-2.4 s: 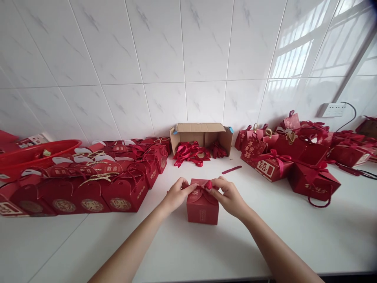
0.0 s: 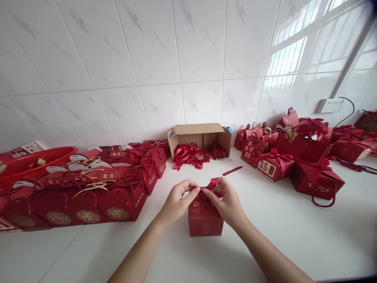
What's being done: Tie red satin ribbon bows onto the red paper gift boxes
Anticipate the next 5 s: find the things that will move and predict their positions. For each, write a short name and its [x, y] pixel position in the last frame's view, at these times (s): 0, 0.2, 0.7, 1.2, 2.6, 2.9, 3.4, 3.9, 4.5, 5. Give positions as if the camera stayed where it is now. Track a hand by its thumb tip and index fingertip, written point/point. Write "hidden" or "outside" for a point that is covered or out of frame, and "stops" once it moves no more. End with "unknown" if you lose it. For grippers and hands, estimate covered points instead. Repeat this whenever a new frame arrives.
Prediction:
red satin ribbon: [207, 187] [204, 188] [201, 194] [202, 193] [211, 209] [213, 207] [212, 203] [209, 203] [211, 207] [213, 207]
left hand: [200, 188]/[200, 193] [204, 196]/[200, 194] [202, 196]/[201, 197] [200, 196]/[201, 196] [196, 196]/[202, 199] [197, 200]/[203, 200] [198, 199]/[204, 201] [195, 199]/[198, 201] [204, 204]/[199, 205] [208, 197]/[200, 206]
right hand: [204, 188]/[215, 191] [205, 188]/[219, 190] [205, 194]/[203, 194] [204, 195]/[204, 200] [226, 234]/[226, 227] [233, 213]/[226, 209] [205, 193]/[211, 193] [220, 193]/[214, 185] [226, 254]/[219, 265] [229, 205]/[223, 202]

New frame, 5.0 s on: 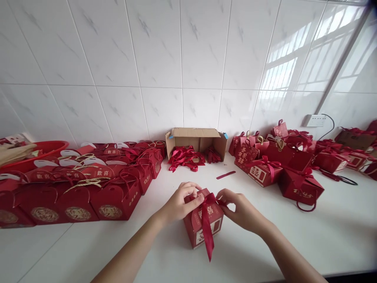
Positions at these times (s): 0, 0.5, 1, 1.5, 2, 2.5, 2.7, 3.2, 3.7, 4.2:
left hand: [204, 197]/[196, 205] [203, 201]/[192, 204] [197, 194]/[198, 203] [196, 196]/[190, 199] [203, 196]/[193, 199] [206, 197]/[200, 200] [206, 195]/[191, 202] [209, 204]/[197, 205] [207, 202]/[201, 201] [207, 198]/[189, 202]
right hand: [223, 206]/[217, 203] [216, 245]/[218, 246] [212, 201]/[199, 199] [210, 206]/[197, 209] [210, 200]/[206, 197] [211, 193]/[210, 194] [211, 194]/[210, 194] [214, 194]/[221, 193] [217, 199]/[225, 205] [214, 191]/[222, 203]

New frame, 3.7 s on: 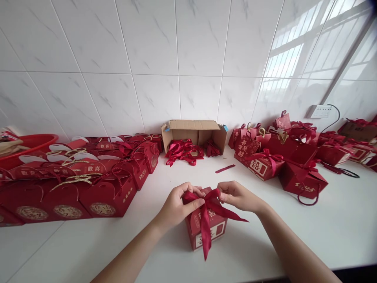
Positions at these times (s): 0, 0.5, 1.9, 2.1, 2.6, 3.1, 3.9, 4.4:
red gift box with double-happiness label: [206, 222] [206, 221] [205, 227] [205, 227] [205, 228] [269, 146] [278, 146] [278, 146]
red satin ribbon: [207, 202] [206, 201] [206, 211] [206, 211] [207, 212] [281, 140] hidden hidden
red gift box with cord handles: [108, 199] [108, 199] [108, 199] [108, 199] [108, 199] [108, 199] [99, 202] [114, 199]
left hand: [205, 199]/[198, 199] [205, 196]/[185, 200] unknown
right hand: [215, 196]/[223, 202] [212, 188]/[221, 200] [227, 176]/[226, 192] [218, 188]/[217, 193] [232, 267]/[217, 192] [264, 157]/[295, 138] [218, 175]/[214, 161] [191, 171]/[190, 168]

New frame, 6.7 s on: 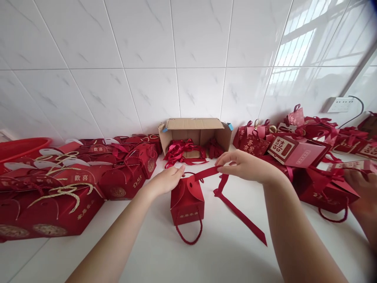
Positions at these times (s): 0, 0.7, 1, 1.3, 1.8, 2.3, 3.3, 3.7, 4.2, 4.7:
red gift box with cord handles: hidden [186, 204] [187, 204] [187, 204] [183, 205] [183, 205] [194, 198] [195, 199] [197, 200] [201, 205]
red satin ribbon: [223, 179] [218, 180] [223, 185] [219, 186] [219, 198] [209, 191] [212, 195] [213, 194] [217, 198] [219, 204]
right hand: [219, 169]/[217, 172] [212, 171]/[214, 177] [215, 176]/[223, 182] [213, 179]/[221, 187] [209, 173]/[206, 169] [200, 156]/[198, 165] [193, 169]/[197, 176] [198, 171]/[201, 176] [195, 174]/[200, 181] [189, 179]/[189, 184]

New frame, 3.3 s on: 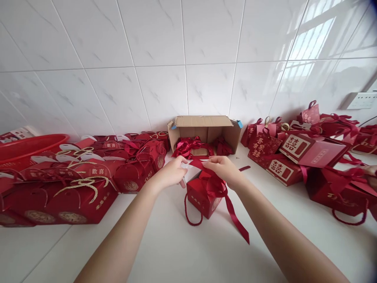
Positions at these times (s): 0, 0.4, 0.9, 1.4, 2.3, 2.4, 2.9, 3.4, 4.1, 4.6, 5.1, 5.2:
red gift box with cord handles: [205, 193] [206, 194] [208, 196] [212, 201] [213, 202] [215, 203] [216, 203] [216, 203] [216, 203] [221, 217] [222, 220] [221, 221]
red satin ribbon: [223, 191] [224, 191] [228, 194] [230, 201] [226, 189] [231, 187] [226, 184] [224, 184] [232, 180] [238, 172] [242, 172] [242, 172]
left hand: [187, 171]/[189, 165] [188, 173]/[190, 164] [190, 175]/[192, 164] [198, 174]/[198, 177] [191, 173]/[192, 174] [201, 179]/[202, 189] [192, 188]/[188, 188] [194, 188]/[194, 182] [184, 161]/[184, 167] [197, 126]/[198, 121] [204, 127]/[206, 123] [202, 125]/[204, 120]
right hand: [204, 165]/[208, 172] [208, 168]/[211, 173] [205, 170]/[211, 177] [200, 175]/[200, 180] [232, 191]/[228, 188] [238, 188]/[234, 189] [249, 198]/[244, 191] [235, 192]/[232, 199] [250, 163]/[245, 162] [248, 134]/[235, 134] [254, 126]/[241, 128] [254, 125]/[242, 127]

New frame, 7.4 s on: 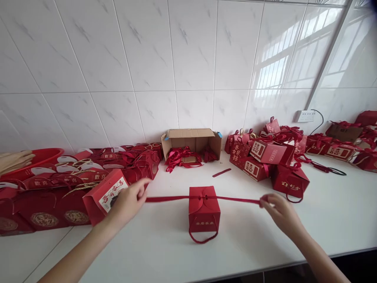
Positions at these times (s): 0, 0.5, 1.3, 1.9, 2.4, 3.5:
red satin ribbon: [203, 197] [204, 196] [208, 198] [209, 200] [220, 189] [207, 194]
left hand: [148, 191]/[154, 184] [196, 193]/[191, 189] [201, 196]/[190, 205] [192, 198]/[180, 209] [213, 193]/[213, 186] [195, 197]/[188, 209]
right hand: [257, 198]/[259, 209] [211, 199]/[209, 181] [216, 193]/[223, 201] [225, 198]/[230, 209] [227, 188]/[224, 196] [209, 191]/[208, 197]

